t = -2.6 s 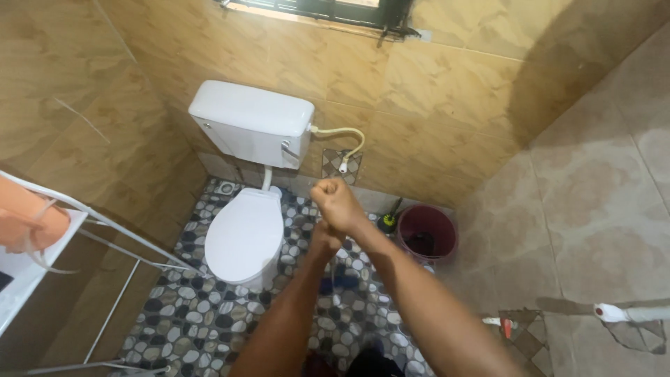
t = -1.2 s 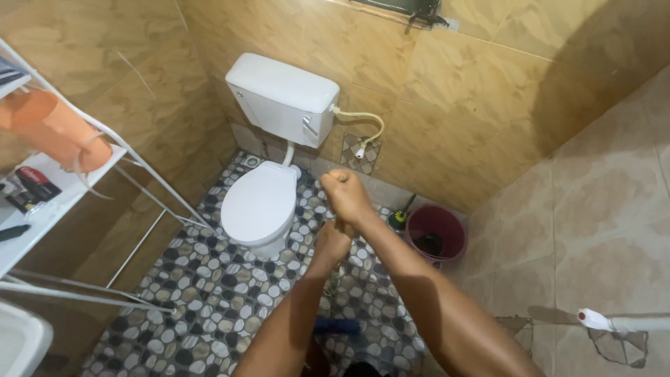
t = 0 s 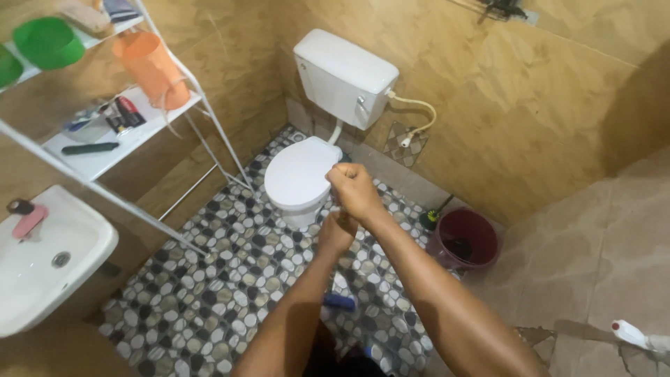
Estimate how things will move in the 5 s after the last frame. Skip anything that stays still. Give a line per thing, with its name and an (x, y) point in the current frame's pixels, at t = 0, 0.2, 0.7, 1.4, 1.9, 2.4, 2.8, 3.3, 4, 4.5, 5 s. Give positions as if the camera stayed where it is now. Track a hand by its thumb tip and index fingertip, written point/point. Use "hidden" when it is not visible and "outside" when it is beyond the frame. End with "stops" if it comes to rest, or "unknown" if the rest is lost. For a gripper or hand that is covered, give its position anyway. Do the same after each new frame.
long-handled blue floor scrub brush: (335, 301) (314, 267) (291, 257) (258, 271) (253, 266) (238, 347) (189, 222) (174, 276) (187, 284) (139, 270) (167, 343)
left hand: (354, 213)/(350, 223) (336, 207)/(337, 206) (310, 213)/(305, 200) (283, 210)/(281, 217) (274, 224)/(274, 224) (273, 231)/(274, 241) (248, 198)/(246, 189) (245, 218)/(245, 223) (226, 210)/(230, 210) (206, 221)/(205, 217) (202, 228)/(207, 233)
right hand: (328, 173)/(339, 190) (304, 171)/(317, 191) (258, 191)/(275, 201) (214, 184)/(230, 200) (204, 212)/(219, 229) (197, 191)/(204, 208) (160, 189)/(186, 204) (171, 203)/(190, 214) (117, 175)/(144, 201) (129, 215)/(137, 229) (102, 171)/(126, 212)

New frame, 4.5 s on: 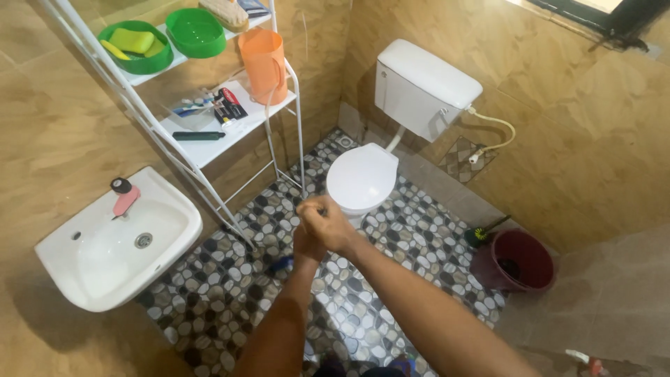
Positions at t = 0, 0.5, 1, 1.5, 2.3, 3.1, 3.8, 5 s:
long-handled blue floor scrub brush: (283, 264) (323, 341) (264, 263) (332, 354) (275, 192) (262, 146) (320, 162) (339, 190)
left hand: (329, 222)/(324, 217) (333, 229)/(327, 234) (310, 219)/(305, 224) (343, 239)/(339, 251) (310, 164)/(299, 168) (288, 139)/(280, 140) (295, 127)/(296, 141) (312, 141)/(310, 148)
right hand: (304, 211)/(306, 225) (302, 167)/(313, 209) (280, 212)/(289, 232) (314, 186)/(319, 209) (295, 151)/(298, 161) (280, 112)/(283, 122) (263, 93)/(270, 103) (279, 105)/(293, 114)

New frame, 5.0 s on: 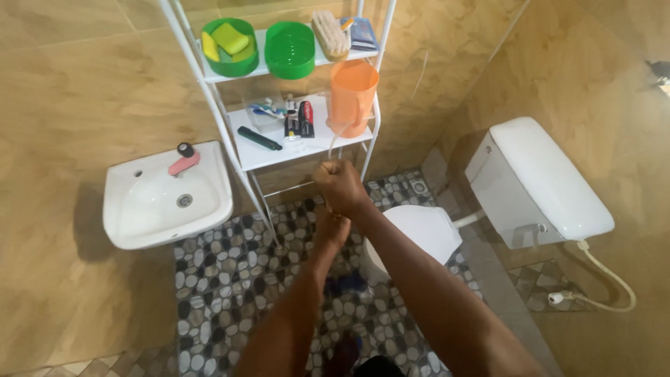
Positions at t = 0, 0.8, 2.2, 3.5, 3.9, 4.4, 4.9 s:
long-handled blue floor scrub brush: (343, 284) (273, 310) outside outside outside outside outside
left hand: (349, 207)/(347, 209) (339, 268)/(340, 267) (273, 299)/(276, 296) (220, 323)/(221, 322) (217, 292)/(216, 290) (200, 319)/(206, 318) (187, 292)/(183, 283)
right hand: (317, 172)/(326, 188) (286, 271)/(304, 282) (187, 304)/(196, 328) (100, 321)/(118, 351) (86, 332)/(107, 357) (89, 327)/(94, 349) (48, 326)/(78, 341)

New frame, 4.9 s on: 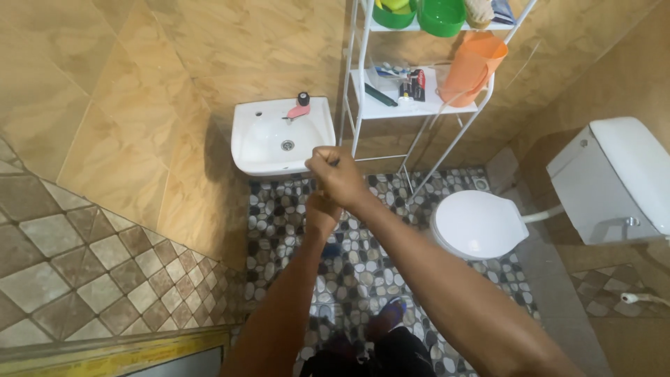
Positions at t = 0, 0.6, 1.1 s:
long-handled blue floor scrub brush: (329, 251) (311, 274) (267, 220)
left hand: (343, 192)/(335, 186) (323, 195)/(316, 200) (306, 186)/(300, 179)
right hand: (308, 160)/(325, 176) (286, 154)/(296, 170) (258, 168)/(281, 178)

